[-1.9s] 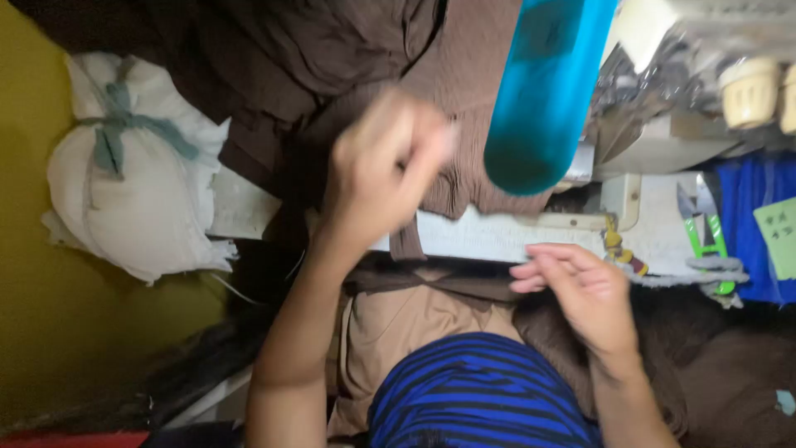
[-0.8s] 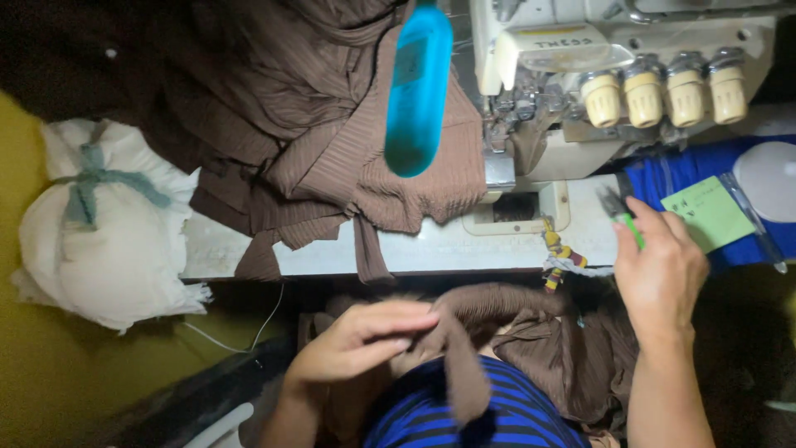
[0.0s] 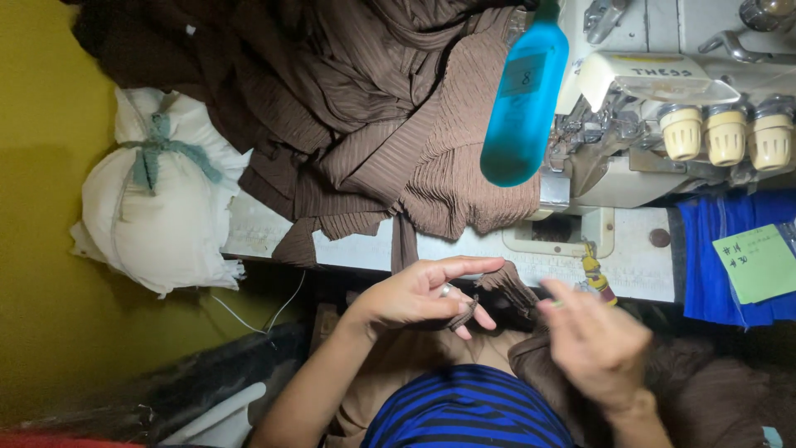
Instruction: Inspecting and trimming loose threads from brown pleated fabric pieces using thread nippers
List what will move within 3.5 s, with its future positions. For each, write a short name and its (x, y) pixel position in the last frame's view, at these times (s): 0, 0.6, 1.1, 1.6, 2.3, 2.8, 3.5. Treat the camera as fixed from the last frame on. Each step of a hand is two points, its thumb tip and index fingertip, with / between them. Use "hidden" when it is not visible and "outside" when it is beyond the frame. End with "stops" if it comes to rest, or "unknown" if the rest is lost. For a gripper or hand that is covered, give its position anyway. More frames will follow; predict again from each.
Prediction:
green thread nippers: (555, 300) (654, 252) (654, 252) (654, 252) (654, 252) (654, 252) (679, 267)
brown pleated fabric strip: (504, 289) (534, 280) (558, 280) (535, 283) (529, 309) (568, 322) (519, 305)
left hand: (471, 307)/(501, 266) (492, 306)/(530, 260) (477, 262)/(499, 235) (539, 274)/(571, 240) (388, 309)/(396, 313) (473, 358)/(503, 363) (509, 322)/(548, 258)
right hand: (546, 299)/(545, 283) (535, 284)/(538, 261) (582, 260)/(539, 235) (501, 294)/(494, 285) (618, 280)/(614, 271) (624, 288)/(625, 276) (686, 277)/(683, 256)

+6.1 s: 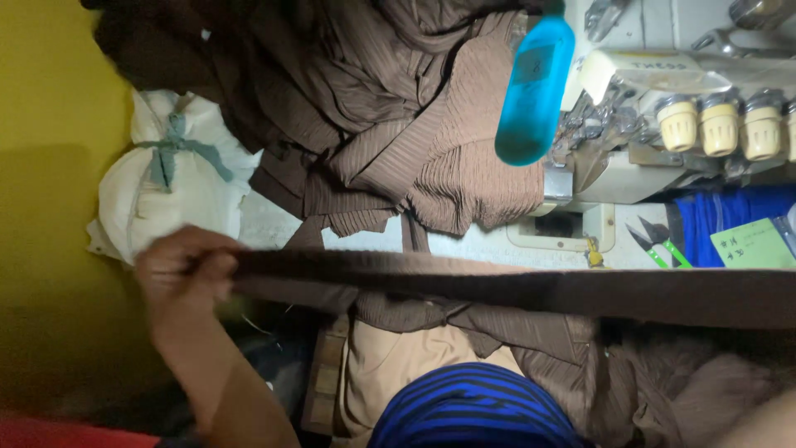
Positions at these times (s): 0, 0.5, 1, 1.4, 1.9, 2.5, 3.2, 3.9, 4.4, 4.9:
brown pleated fabric strip: (510, 286) (506, 253) (528, 238) (528, 235) (537, 221) (485, 186) (508, 161) (453, 191) hidden hidden
brown pleated garment piece: (479, 174) (479, 174) (479, 174) (479, 174) (479, 174) (487, 61) (483, 49) (518, 87) (504, 78) (498, 51)
left hand: (231, 255)/(236, 245) (504, 187)/(497, 116) (521, 218)/(526, 215) (508, 226)/(533, 218) (523, 201)/(531, 201) (500, 128)/(516, 126) (503, 121)/(518, 108) (526, 95)/(531, 90) (525, 140)/(530, 139) (535, 160)/(543, 135)

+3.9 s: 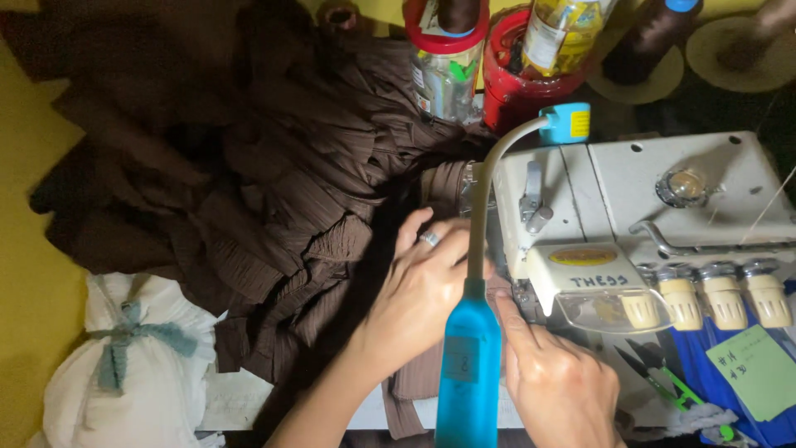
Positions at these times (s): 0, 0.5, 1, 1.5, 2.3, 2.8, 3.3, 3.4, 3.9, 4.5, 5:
brown pleated garment piece: (466, 286) (450, 272) (442, 266) (454, 276) (496, 326) (500, 343) (502, 344) (502, 344) (507, 343) (499, 351) (498, 347)
left hand: (479, 280)/(482, 272) (486, 326)/(491, 318) (500, 350)/(504, 311) (519, 360)/(532, 329) (515, 419)/(516, 402) (510, 440)/(520, 432) (510, 431)/(498, 427) (512, 424)/(492, 432) (520, 417)/(515, 390) (484, 386)/(467, 362) (460, 402)/(462, 377)
right hand: (518, 326)/(500, 292) (525, 332)/(514, 296) (534, 353)/(520, 329) (518, 404)/(518, 393) (551, 415)/(515, 383) (571, 427)/(523, 383) (562, 428)/(517, 386) outside/(519, 389) (529, 429)/(527, 403) (521, 422)/(509, 404) (526, 422)/(514, 406)

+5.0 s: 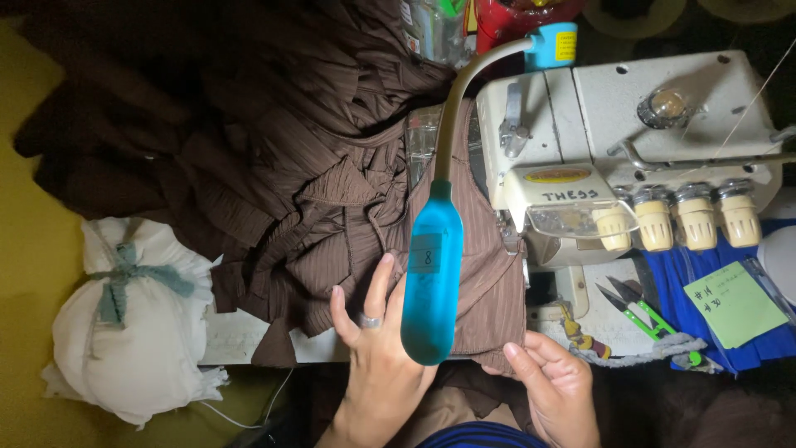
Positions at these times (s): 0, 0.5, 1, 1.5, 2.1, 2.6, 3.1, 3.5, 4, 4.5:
brown pleated garment piece: (485, 280) (485, 284) (487, 283) (486, 255) (489, 245) (438, 201) (420, 202) (403, 199) (374, 259) (410, 275)
left hand: (445, 325)/(448, 303) (494, 377)/(512, 371) (496, 374)/(507, 364) (497, 310)/(516, 300) (502, 342)/(497, 258) (490, 300)/(511, 272) (472, 284)/(500, 255) (480, 264)/(493, 223) (480, 277)/(483, 254) (514, 316)/(512, 254)
right hand: (510, 349)/(499, 336) (519, 359)/(510, 333) (521, 360)/(505, 345) (513, 366)/(503, 351) (519, 335)/(507, 331) (518, 287)/(536, 320) (522, 262)/(534, 298) (532, 287)/(514, 318) (460, 340)/(465, 320) (523, 371)/(518, 327)

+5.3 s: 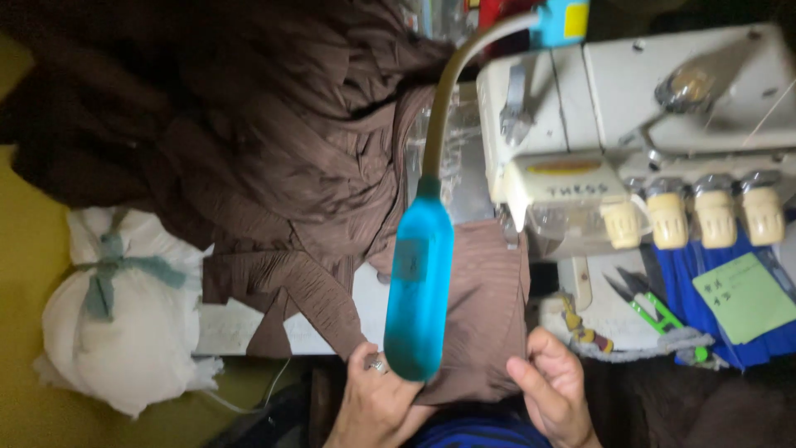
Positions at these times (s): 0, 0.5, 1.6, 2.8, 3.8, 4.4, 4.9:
brown pleated garment piece: (479, 305) (454, 305) (458, 302) (442, 330) (442, 330) (442, 330) (459, 318)
brown pleated fabric strip: hidden (418, 385) (488, 391) outside (424, 447) outside (571, 390)
left hand: (421, 413)/(409, 362) (274, 410)/(283, 396) (375, 421)/(390, 395) outside outside/(392, 445) outside/(479, 442) (455, 358)/(448, 363)
right hand: (514, 362)/(523, 366) (482, 421)/(482, 392) (565, 396)/(567, 395) outside outside/(477, 428) outside/(449, 374) (604, 420)/(579, 374)

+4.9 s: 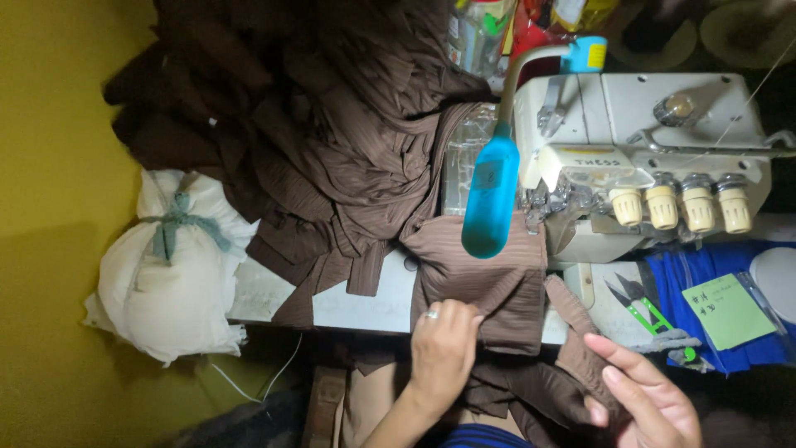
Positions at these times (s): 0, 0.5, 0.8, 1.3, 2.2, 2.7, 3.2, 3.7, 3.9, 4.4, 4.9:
right hand: (607, 376)/(586, 341) (510, 296)/(503, 277) (449, 223)/(447, 201) (453, 323)/(452, 305) (500, 342)/(546, 305) (490, 352)/(514, 380) (509, 363)/(565, 314) (539, 297)/(550, 301) (545, 297)/(557, 311) (478, 373)/(509, 333) unknown

